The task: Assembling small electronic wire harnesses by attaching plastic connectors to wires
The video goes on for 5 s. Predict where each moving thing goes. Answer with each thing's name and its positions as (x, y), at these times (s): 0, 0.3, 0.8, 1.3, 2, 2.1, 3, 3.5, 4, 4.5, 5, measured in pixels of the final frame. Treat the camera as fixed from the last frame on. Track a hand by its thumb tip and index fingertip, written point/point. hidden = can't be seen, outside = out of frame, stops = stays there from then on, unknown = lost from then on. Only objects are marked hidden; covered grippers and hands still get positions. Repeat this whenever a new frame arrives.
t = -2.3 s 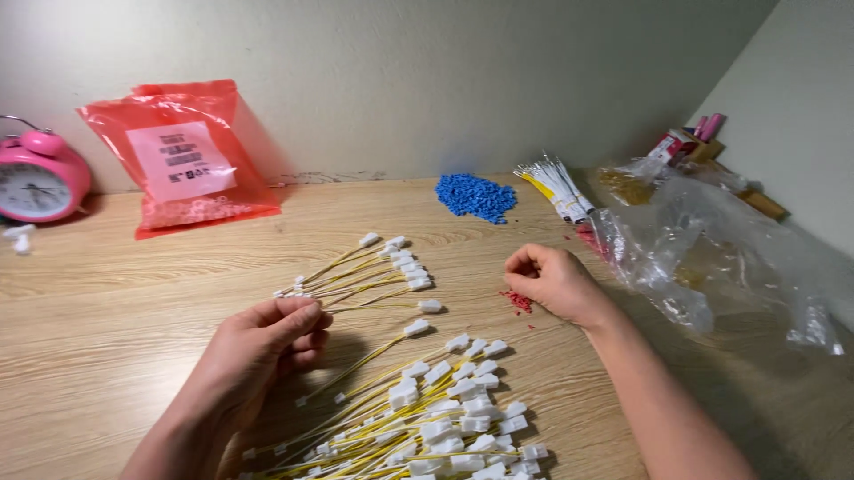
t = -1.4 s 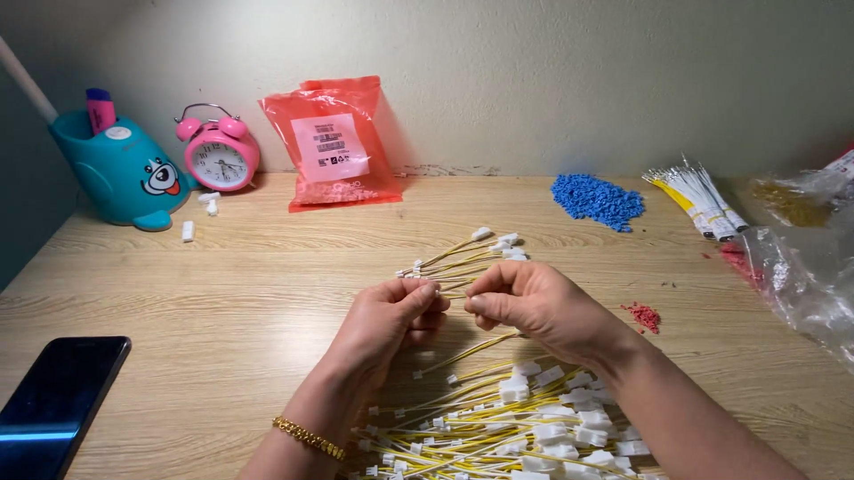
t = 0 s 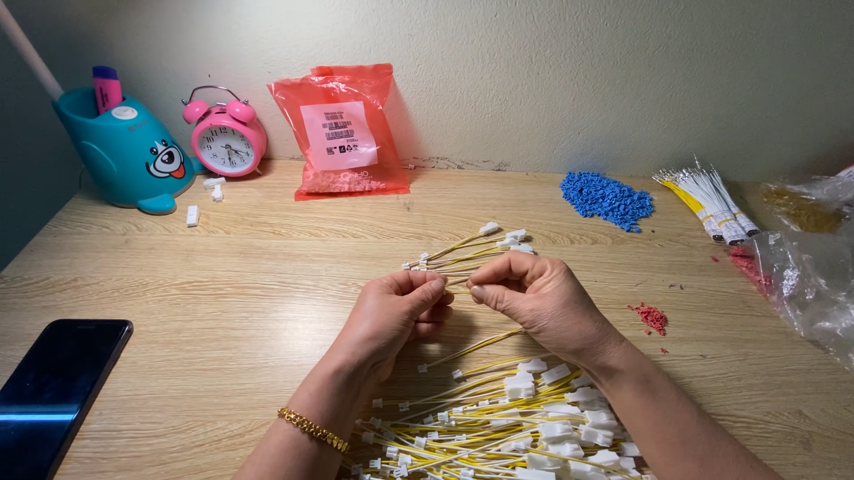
left hand: (444, 282)/(445, 283) (446, 283)/(445, 281) (451, 284)/(445, 277) (457, 289)/(453, 298) stops
right hand: (468, 291)/(468, 277) (468, 290)/(467, 279) (464, 294)/(457, 268) (467, 297)/(454, 259) (464, 299)/(455, 257) (464, 300)/(454, 258) (466, 298)/(450, 260) stops

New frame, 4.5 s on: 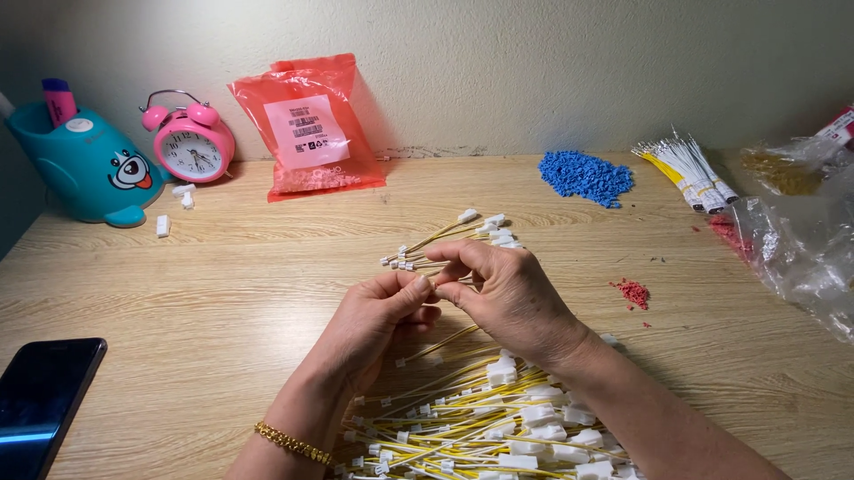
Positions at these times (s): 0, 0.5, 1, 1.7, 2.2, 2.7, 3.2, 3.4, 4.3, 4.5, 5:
yellow-white wire harness with white connectors: (434, 285) (433, 284) (432, 281) (433, 283) (434, 280) (436, 281) (439, 279) (446, 279) (461, 279) stops
yellow-white wire harness with white connectors: (448, 339) (448, 339) (448, 339) (448, 339) (448, 339) (448, 339) (448, 339) (442, 346) (480, 305) stops
left hand: (430, 280)/(432, 295) (428, 279)/(434, 295) (424, 278)/(430, 292) (427, 278)/(431, 292) (425, 273)/(429, 287) (431, 278)/(431, 290) (413, 264)/(415, 273) (414, 265)/(407, 266) (409, 259)/(422, 271) (425, 271)/(430, 276) (417, 282)/(424, 275)
right hand: (435, 287)/(424, 254) (435, 286)/(427, 256) (435, 284)/(431, 280) (435, 287)/(434, 283) (435, 289)/(427, 277) (444, 285)/(429, 277) (442, 337)/(445, 322) (450, 342)/(466, 334) (489, 295)/(508, 300) (493, 290)/(510, 295) (484, 269)/(490, 270)

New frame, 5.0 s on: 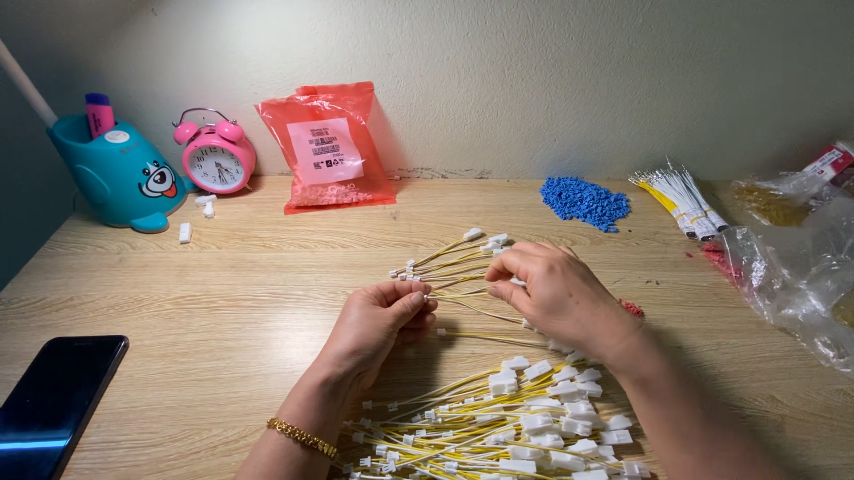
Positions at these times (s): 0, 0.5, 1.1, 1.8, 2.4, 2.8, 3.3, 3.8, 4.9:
yellow-white wire harness with white connectors: (483, 312) (468, 308) (465, 313) (474, 300) (482, 310) (495, 307) (490, 308) (482, 311) (436, 293)
yellow-white wire harness with white connectors: (499, 339) (466, 375) (468, 359) (468, 359) (468, 359) (468, 359) (468, 359) (468, 359) hidden
left hand: (424, 294)/(430, 288) (418, 282)/(424, 299) (412, 276)/(420, 281) (413, 286)/(414, 289) (419, 299)/(421, 305) (425, 294)/(426, 299) (423, 296)/(425, 302) (430, 299)/(427, 297) (438, 295)/(433, 296)
right hand: (489, 283)/(493, 285) (477, 375)/(480, 375) (495, 292)/(494, 297) (486, 305)/(491, 311) (494, 289)/(497, 296) (622, 296)/(612, 295) (624, 323)/(626, 323) (593, 316)/(594, 319) (445, 296)/(433, 289)

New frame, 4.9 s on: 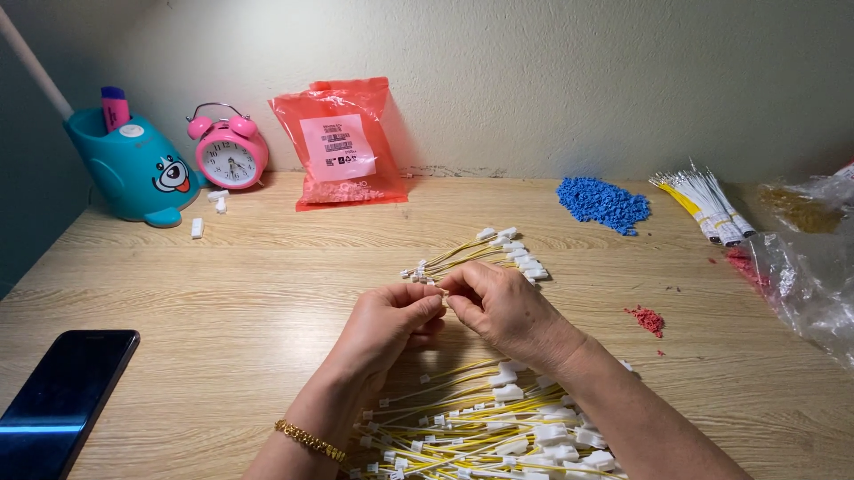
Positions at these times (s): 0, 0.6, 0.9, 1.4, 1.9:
yellow-white wire harness with white connectors: (446, 299) (450, 309) (467, 324) (449, 310) (447, 311)
left hand: (448, 298)/(442, 298) (450, 304)/(449, 303) (449, 312)/(449, 312) (447, 305)/(446, 312) (446, 301)/(440, 319)

